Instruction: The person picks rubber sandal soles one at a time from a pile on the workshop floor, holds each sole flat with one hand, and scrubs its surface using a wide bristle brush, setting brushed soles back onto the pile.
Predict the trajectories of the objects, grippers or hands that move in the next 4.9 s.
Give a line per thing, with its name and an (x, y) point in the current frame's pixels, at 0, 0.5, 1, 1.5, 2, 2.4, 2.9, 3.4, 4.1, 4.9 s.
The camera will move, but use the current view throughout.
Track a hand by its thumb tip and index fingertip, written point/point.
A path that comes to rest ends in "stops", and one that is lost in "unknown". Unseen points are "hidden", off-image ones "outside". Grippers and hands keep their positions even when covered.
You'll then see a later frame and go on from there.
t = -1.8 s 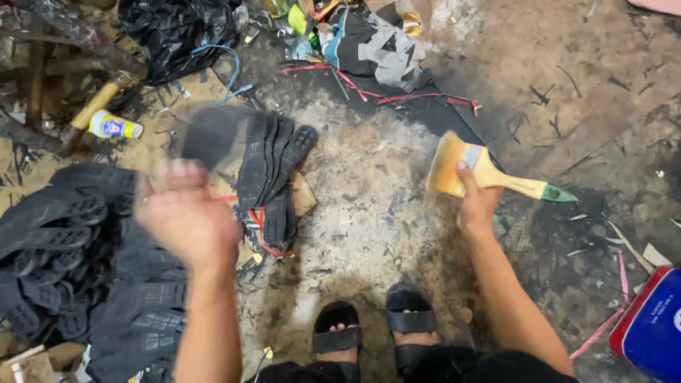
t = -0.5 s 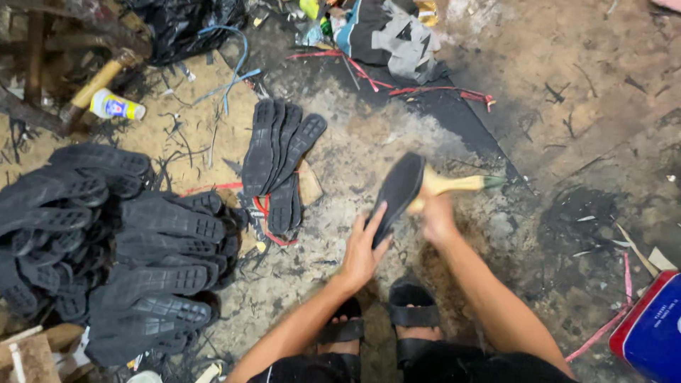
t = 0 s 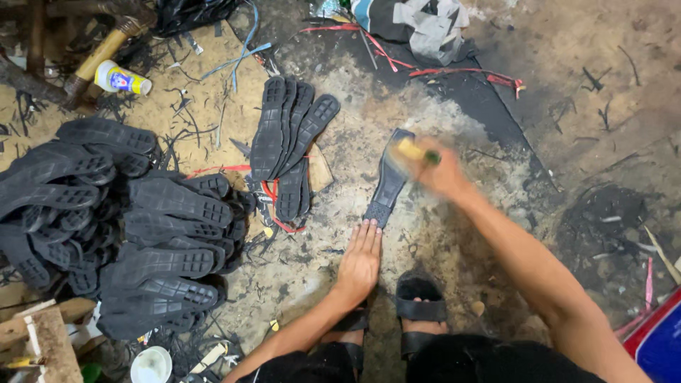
wide bristle brush with green-tipped handle: (413, 153) (420, 118) (470, 156) (453, 172) (453, 204) (454, 182) (391, 172) (401, 120) (444, 108) (455, 151)
black rubber sandal sole: (389, 181) (390, 180) (364, 177) (161, 212) stops
black rubber sandal sole: (267, 128) (267, 128) (267, 128) (267, 128) (281, 116) (379, 116) (380, 178) (376, 180) (381, 173) (379, 190)
left hand: (376, 258)/(377, 231) (379, 247)/(379, 224) (336, 200)/(341, 190) (273, 177)/(268, 160) (297, 71)/(279, 61) (349, 143)/(343, 127) (365, 254)/(367, 228) (365, 251)/(367, 230) (370, 236)/(367, 227) (355, 229)/(339, 199)
right hand: (406, 162)/(409, 154) (403, 131)/(403, 118) (446, 154)/(459, 142) (428, 175)/(433, 172) (430, 208)/(438, 202) (435, 189)/(439, 182) (386, 179)/(387, 164) (386, 145)/(387, 140) (411, 118)/(417, 117) (430, 150)/(436, 147)

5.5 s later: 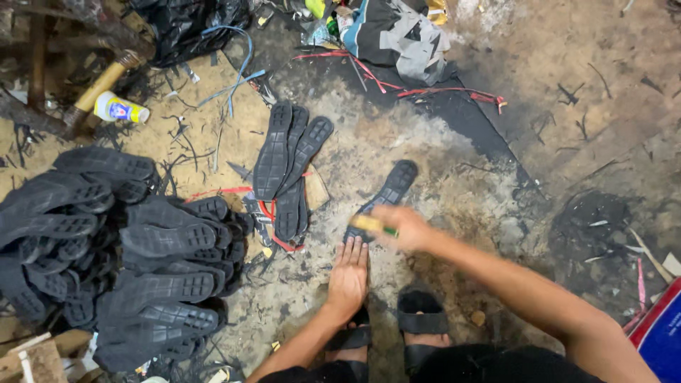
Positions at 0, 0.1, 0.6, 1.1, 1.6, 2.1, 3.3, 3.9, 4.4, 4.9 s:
wide bristle brush with green-tipped handle: (372, 224) (413, 163) (474, 177) (488, 160) (421, 195) (453, 168) (423, 154) (472, 161) (448, 173) (467, 179)
black rubber sandal sole: (383, 199) (376, 213) (380, 196) (277, 215) (362, 228) (396, 199) (373, 202) (160, 241) stops
black rubber sandal sole: (272, 150) (272, 150) (272, 150) (272, 150) (272, 150) (272, 150) (272, 150) (272, 150) (272, 150) (318, 102)
left hand: (365, 270)/(363, 243) (364, 266)/(363, 241) (359, 208)/(357, 200) (336, 222)/(339, 188) (346, 243)/(349, 235) (378, 223)/(382, 204) (359, 262)/(353, 244) (269, 242)/(277, 237) (286, 139)/(273, 131) (315, 100)/(304, 100)
right hand: (374, 227)/(371, 213) (395, 182)/(399, 170) (449, 172)/(454, 171) (464, 154)/(468, 147) (396, 200)/(405, 190) (428, 166)/(436, 161) (410, 156)/(418, 143) (448, 159)/(466, 152) (421, 174)/(429, 169) (442, 179)/(451, 176)

